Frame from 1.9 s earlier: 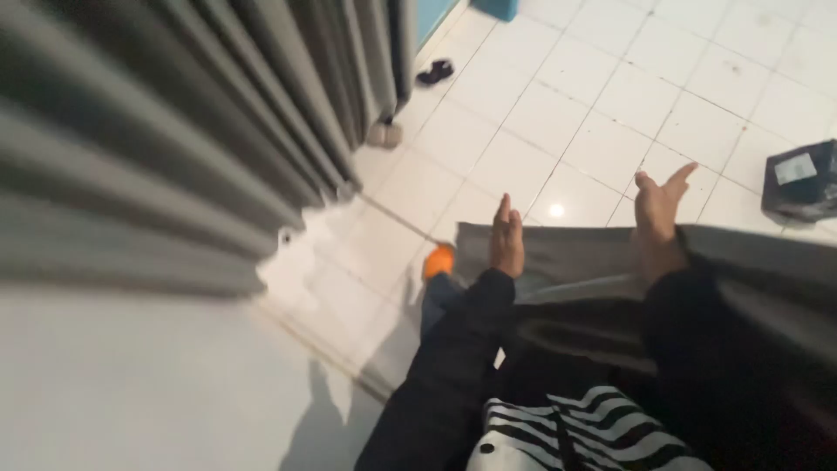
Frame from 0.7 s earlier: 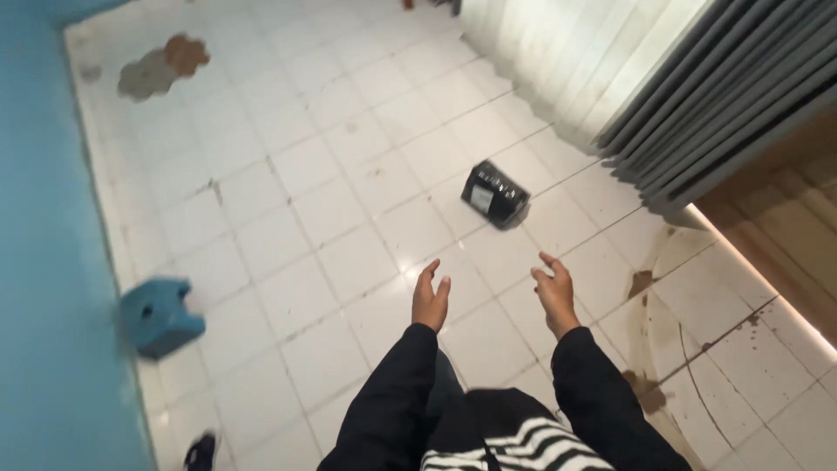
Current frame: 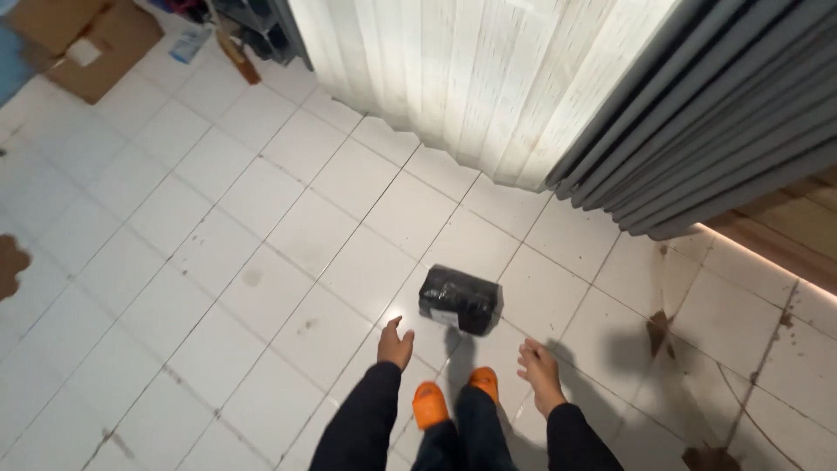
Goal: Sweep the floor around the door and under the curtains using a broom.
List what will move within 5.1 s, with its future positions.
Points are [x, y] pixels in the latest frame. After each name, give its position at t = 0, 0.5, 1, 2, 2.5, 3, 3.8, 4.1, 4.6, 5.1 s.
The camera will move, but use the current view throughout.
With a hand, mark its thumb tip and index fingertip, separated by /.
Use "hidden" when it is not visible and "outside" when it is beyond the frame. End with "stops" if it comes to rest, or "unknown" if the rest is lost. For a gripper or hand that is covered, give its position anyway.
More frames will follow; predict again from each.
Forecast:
black plastic-wrapped parcel: [459, 300] [455, 292] [462, 300] [459, 321] [418, 248] [281, 200] outside outside outside outside
left hand: [413, 327]/[399, 312] [427, 286]/[415, 276] [425, 268]/[428, 272] [392, 281]/[412, 286] [285, 223]/[312, 221] [109, 165]/[147, 167] outside outside outside outside
right hand: [524, 345]/[525, 338] [485, 296]/[490, 297] [503, 290]/[487, 292] [515, 285]/[493, 289] [483, 206]/[477, 202] [332, 154]/[327, 153] outside outside outside outside

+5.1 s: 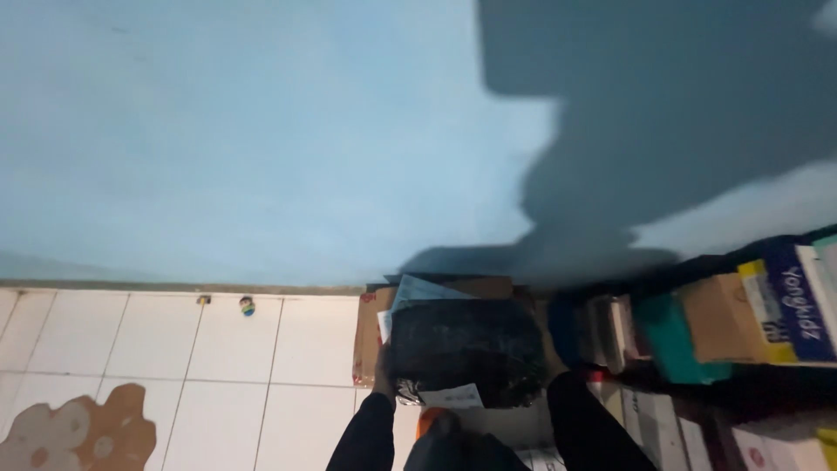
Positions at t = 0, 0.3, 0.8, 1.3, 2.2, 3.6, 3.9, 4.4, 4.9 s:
black plastic-wrapped parcel: [466, 352] [458, 337] [446, 330] stops
left hand: [393, 340]/[396, 330] [400, 321]/[401, 314] [514, 370]/[503, 340] outside unknown
right hand: [535, 314]/[515, 312] [540, 298]/[550, 285] [717, 439]/[679, 413] outside unknown

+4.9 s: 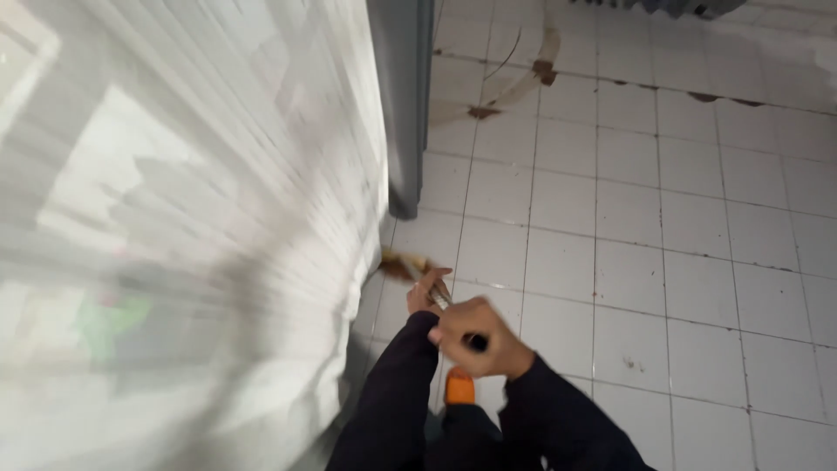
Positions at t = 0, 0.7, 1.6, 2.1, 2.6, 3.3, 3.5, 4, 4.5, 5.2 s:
long-handled broom with yellow head: [433, 292] [450, 251] [555, 457] outside outside outside outside outside outside outside
left hand: [452, 291]/[451, 269] [472, 266]/[468, 267] [536, 468]/[521, 446] outside outside outside outside outside outside outside
right hand: [445, 329]/[465, 338] [469, 294]/[466, 307] outside outside outside outside outside outside unknown

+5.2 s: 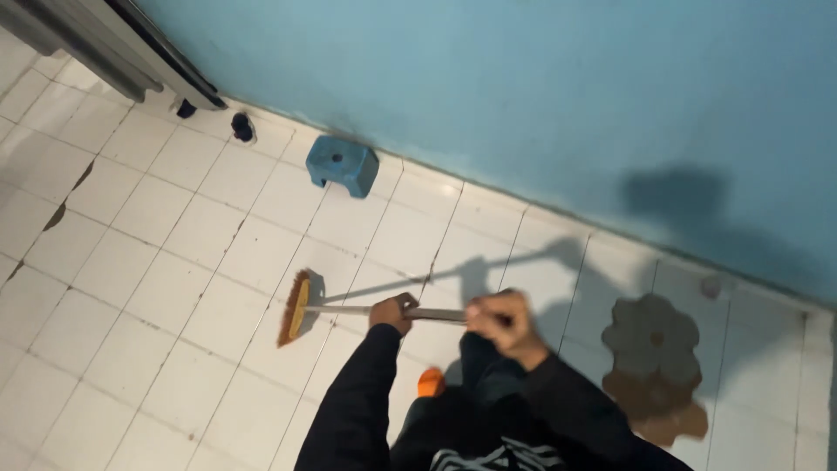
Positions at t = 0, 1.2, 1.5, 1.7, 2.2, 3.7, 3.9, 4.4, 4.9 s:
long-handled broom with yellow head: [390, 311] [303, 149] [228, 73] [200, 58] [185, 40] [205, 30] [180, 100] outside [81, 42]
left hand: [416, 314]/[415, 304] [336, 175]/[329, 160] [268, 95]/[260, 92] [244, 77]/[239, 84] [230, 62]/[223, 70] [263, 69]/[263, 70] [227, 130]/[231, 127] [196, 37]/[195, 39] [145, 74]/[141, 71]
right hand: [473, 314]/[469, 317] [337, 71]/[356, 88] outside outside outside outside [162, 33]/[188, 34] outside outside

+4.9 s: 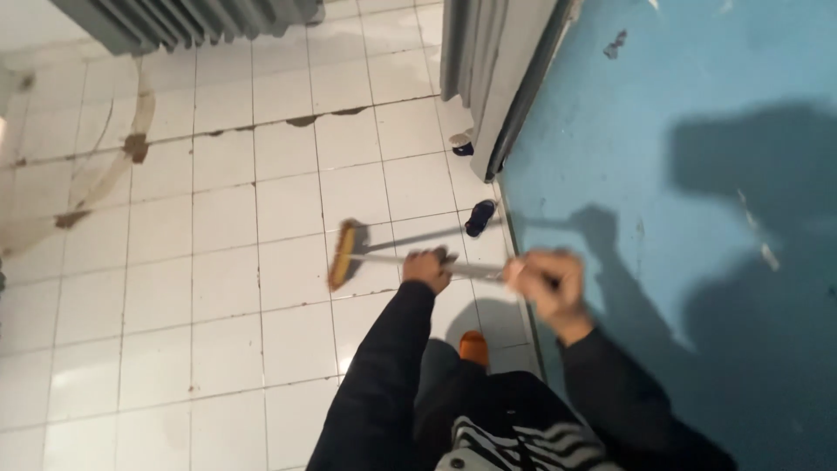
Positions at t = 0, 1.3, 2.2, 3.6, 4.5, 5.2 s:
long-handled broom with yellow head: [425, 264] [423, 32] outside [317, 33] outside outside
left hand: [448, 271]/[448, 261] [443, 84]/[439, 78] [474, 49]/[482, 26] [354, 72]/[357, 70] outside outside
right hand: [519, 268]/[525, 288] outside outside outside outside outside

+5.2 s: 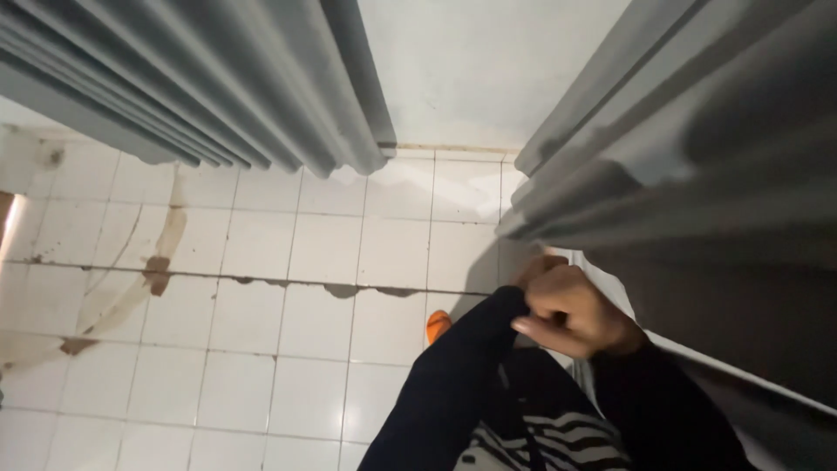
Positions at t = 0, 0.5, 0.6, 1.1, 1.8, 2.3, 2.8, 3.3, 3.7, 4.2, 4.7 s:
long-handled broom with yellow head: [545, 281] [386, 230] [419, 198] [439, 105] [201, 65] [82, 151] [21, 63] outside outside outside outside
left hand: [572, 292]/[569, 280] [429, 231]/[421, 236] [455, 206]/[448, 201] [439, 135]/[434, 129] [270, 98]/[263, 93] [154, 157]/[139, 160] [103, 91]/[91, 90] outside outside outside outside
right hand: [534, 324]/[580, 322] [463, 218]/[465, 223] [509, 143]/[503, 139] [423, 47]/[445, 59] outside [34, 69]/[63, 78] outside outside outside outside outside

